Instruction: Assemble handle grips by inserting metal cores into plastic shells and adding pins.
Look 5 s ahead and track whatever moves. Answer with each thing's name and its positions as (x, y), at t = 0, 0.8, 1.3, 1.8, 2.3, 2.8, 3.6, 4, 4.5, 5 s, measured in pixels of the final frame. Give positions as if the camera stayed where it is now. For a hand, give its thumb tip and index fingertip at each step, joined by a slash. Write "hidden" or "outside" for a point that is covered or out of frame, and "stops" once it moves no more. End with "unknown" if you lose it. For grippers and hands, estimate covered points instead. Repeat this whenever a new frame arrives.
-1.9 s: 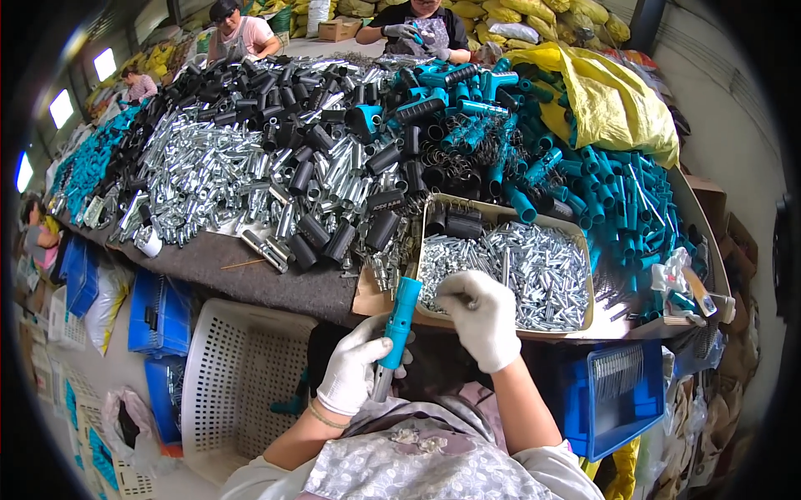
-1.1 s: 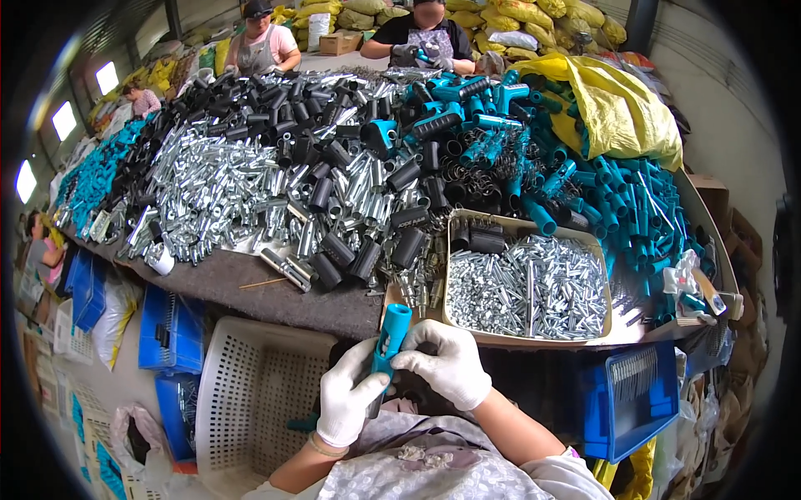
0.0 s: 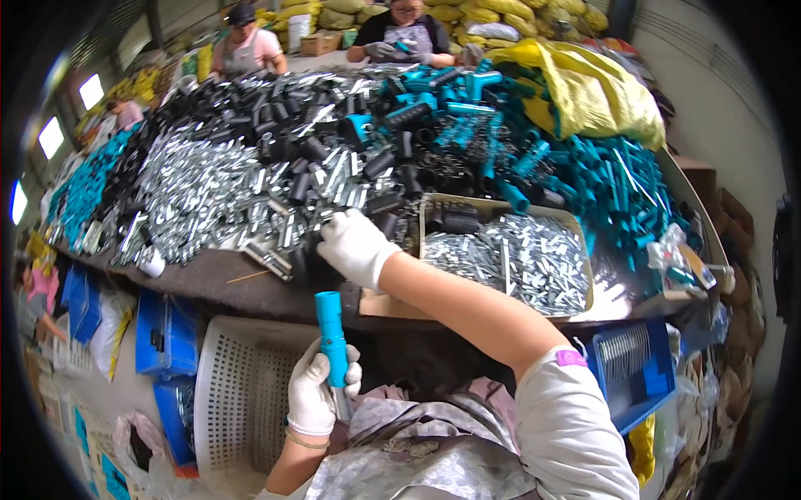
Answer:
teal shell with metal core: (333, 346) (439, 371) (470, 380) (461, 376) (436, 378) (410, 352) (360, 352) (387, 379) (390, 390) (382, 400)
black grip sleeve: hidden (456, 332) (497, 373) (488, 364) (470, 364) (434, 333) (379, 333) (413, 362) (419, 375) (411, 399)
teal pistol-shaped handle: (408, 112) (408, 112) (408, 112) (408, 112) (408, 112) (408, 112) (439, 144) (496, 281) (502, 363) (480, 370)
narrow dark spring: hidden hidden hidden hidden hidden hidden (405, 311) (441, 335) hidden hidden
left hand: (313, 354)/(339, 343) (441, 361)/(442, 360) (488, 399)/(491, 355) (496, 389)/(477, 349) (469, 393)/(463, 347) (452, 362)/(429, 319) (401, 359)/(378, 320) (423, 385)/(407, 342) (422, 400)/(415, 357) (404, 417)/(409, 390)
right hand: (338, 257)/(335, 251) (462, 331)/(460, 292) (586, 284)/(585, 278) (584, 282)/(584, 272) (493, 340)/(494, 336) (459, 273)/(440, 259) (440, 130)/(430, 129) (507, 267)/(485, 253) (512, 340)/(466, 343) (472, 385)/(452, 383)

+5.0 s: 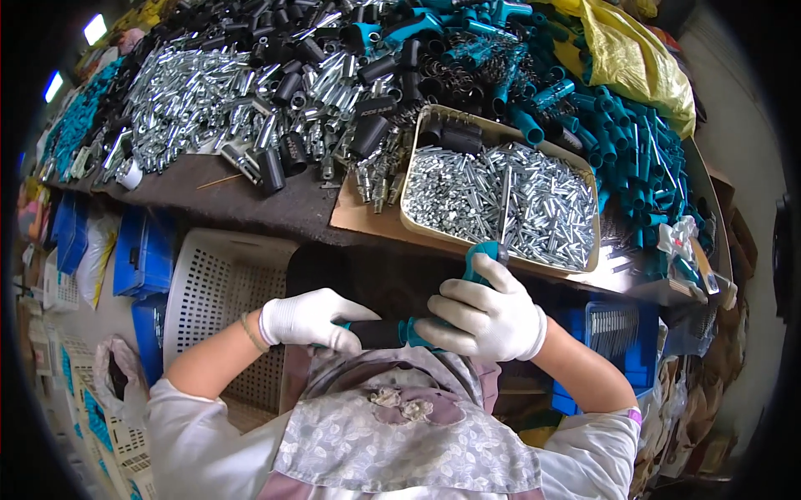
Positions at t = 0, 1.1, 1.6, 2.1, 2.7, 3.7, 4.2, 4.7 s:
teal shell with metal core: (343, 330) (349, 316) (332, 292) hidden hidden (380, 246) (399, 287) (392, 288)
black grip sleeve: (376, 334) (386, 315) (367, 293) (369, 352) (345, 339) (400, 299) (410, 332) (408, 308)
teal pistol-shaped handle: (461, 312) (458, 320) (450, 308) (442, 356) (428, 336) (423, 347) (422, 363) (475, 335)
left hand: (366, 354)/(378, 322) (354, 336)/(379, 288) (339, 292)/(338, 274) (356, 340)/(351, 324) (350, 333)/(347, 315) (355, 199)/(368, 172) (319, 163)/(315, 154) (357, 255)/(358, 232)
right hand: (448, 328)/(425, 322) (444, 341)/(420, 303) (496, 287)/(437, 254) (465, 306)/(448, 281) (453, 287)/(429, 267) (385, 287)/(372, 279) (395, 302)/(381, 268) (384, 301)/(388, 263)

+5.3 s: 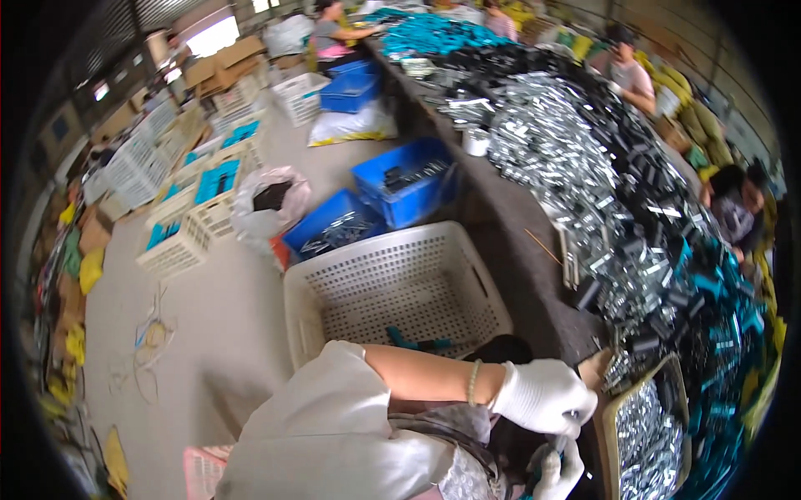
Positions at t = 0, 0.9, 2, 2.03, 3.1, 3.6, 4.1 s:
teal shell with metal core: (559, 447) (543, 449) (539, 460) (539, 460) hidden hidden hidden
teal pistol-shaped handle: outside outside outside outside (517, 449) (505, 454) (507, 450)
left hand: (569, 436)/(568, 422) (533, 436)/(544, 436) (529, 436)/(544, 431) (526, 436)/(539, 429) (491, 458)/(548, 440) (492, 454)/(510, 446) (487, 456)/(500, 442)
right hand: (549, 449)/(547, 437) (529, 456)/(545, 438) (525, 460)/(546, 444) (525, 459)/(545, 444) (639, 479)/(639, 472) (546, 421)/(537, 419) (523, 415)/(517, 411)

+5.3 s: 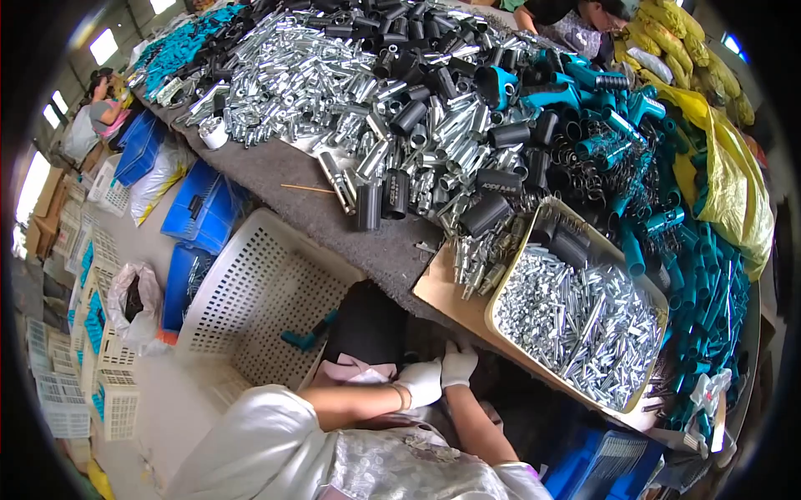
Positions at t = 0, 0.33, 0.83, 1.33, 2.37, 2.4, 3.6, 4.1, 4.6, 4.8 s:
slotted metal core tube: (337, 182) (337, 182) (337, 182) (337, 182) (352, 191) (354, 191) (417, 296) (453, 382) (460, 411) (474, 423)
wide coil spring: hidden hidden hidden hidden hidden hidden hidden (503, 391) (494, 419) (490, 428)
left hand: (439, 379)/(437, 372) (435, 385)/(439, 364) (264, 325)/(254, 307) (315, 377)/(313, 378) (337, 190)/(350, 174) (337, 192)/(348, 177) (405, 316)/(413, 291) (438, 394)/(460, 365) (451, 424)/(479, 396) (458, 431)/(481, 415)
right hand: (448, 338)/(451, 331) (476, 342)/(470, 334) (483, 364)/(473, 360) (462, 370)/(454, 365) (447, 197)/(444, 193) (468, 189)/(463, 185) (589, 262)/(588, 239) (493, 397)/(498, 373) (466, 420)/(471, 400) (511, 448)/(517, 426)

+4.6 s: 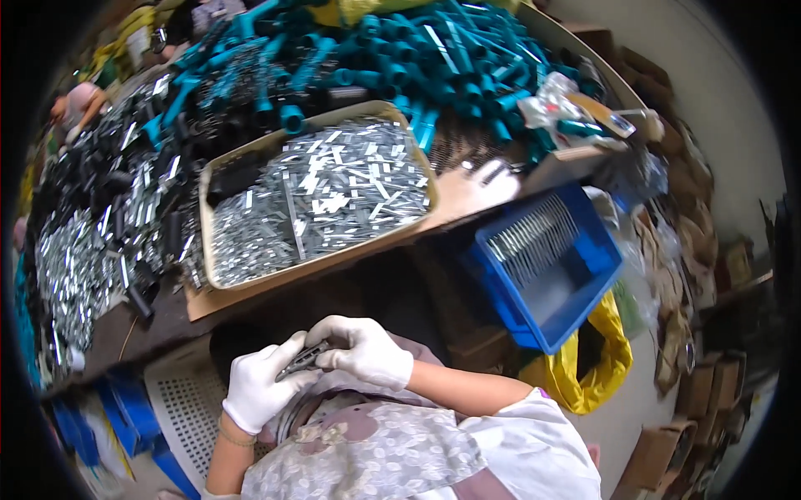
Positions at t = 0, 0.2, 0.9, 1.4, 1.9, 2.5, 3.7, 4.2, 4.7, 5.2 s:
slotted metal core tube: (300, 360) (328, 356) (318, 359) (306, 342) (243, 350) (267, 372) (287, 362) (287, 380) (286, 376) (285, 369)
wide coil spring: (340, 338) (355, 345) (341, 342) (323, 311) (245, 317) (286, 350) hidden hidden (312, 358) (309, 346)
thin metal valve rod: hidden hidden hidden (356, 333) (296, 358) (344, 310) hidden hidden hidden hidden
left hand: (314, 374)/(303, 335) (333, 372)/(328, 345) (322, 372)/(317, 347) (315, 366)/(302, 329) (253, 366)/(240, 339) (278, 387)/(259, 358) (296, 378)/(279, 348) (295, 394)/(286, 363) (290, 396)/(286, 367) (294, 385)/(283, 358)
right hand: (319, 361)/(308, 343) (378, 344)/(368, 322) (512, 247)/(519, 244) (372, 322)/(370, 312) (302, 362)/(294, 355) (365, 301)/(362, 297) (330, 358)/(315, 340) (337, 377)/(315, 359) (354, 325)/(324, 312) (466, 60)/(473, 56)

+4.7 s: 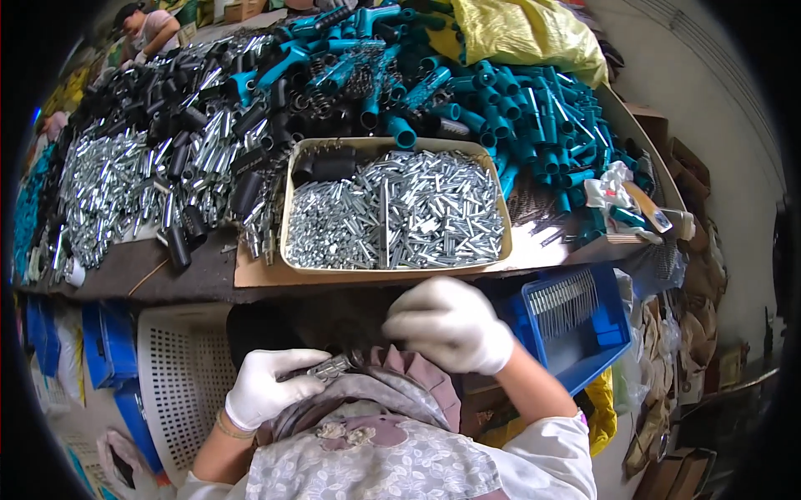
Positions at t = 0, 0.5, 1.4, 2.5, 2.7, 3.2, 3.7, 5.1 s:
slotted metal core tube: (322, 369) (321, 362) (331, 343) (315, 396) hidden hidden hidden hidden
wide coil spring: (354, 359) (353, 346) (365, 322) hidden hidden hidden hidden hidden
teal slotted plastic shell: hidden hidden (446, 295) (359, 383) (358, 382) (360, 355) (342, 365) (335, 363)
left hand: (322, 389)/(324, 360) (327, 379)/(322, 351) (329, 366)/(328, 330) (347, 410)/(346, 367) (352, 412)/(350, 369) (354, 384)/(349, 341) (341, 391)/(332, 350) (334, 384)/(325, 357)
right hand: (415, 338)/(395, 320) (551, 129)/(557, 126) (468, 293)/(458, 273) (370, 388)/(362, 361) (372, 392)/(358, 354) (337, 281)/(332, 267) (369, 193)/(372, 189) (341, 381)/(348, 351)

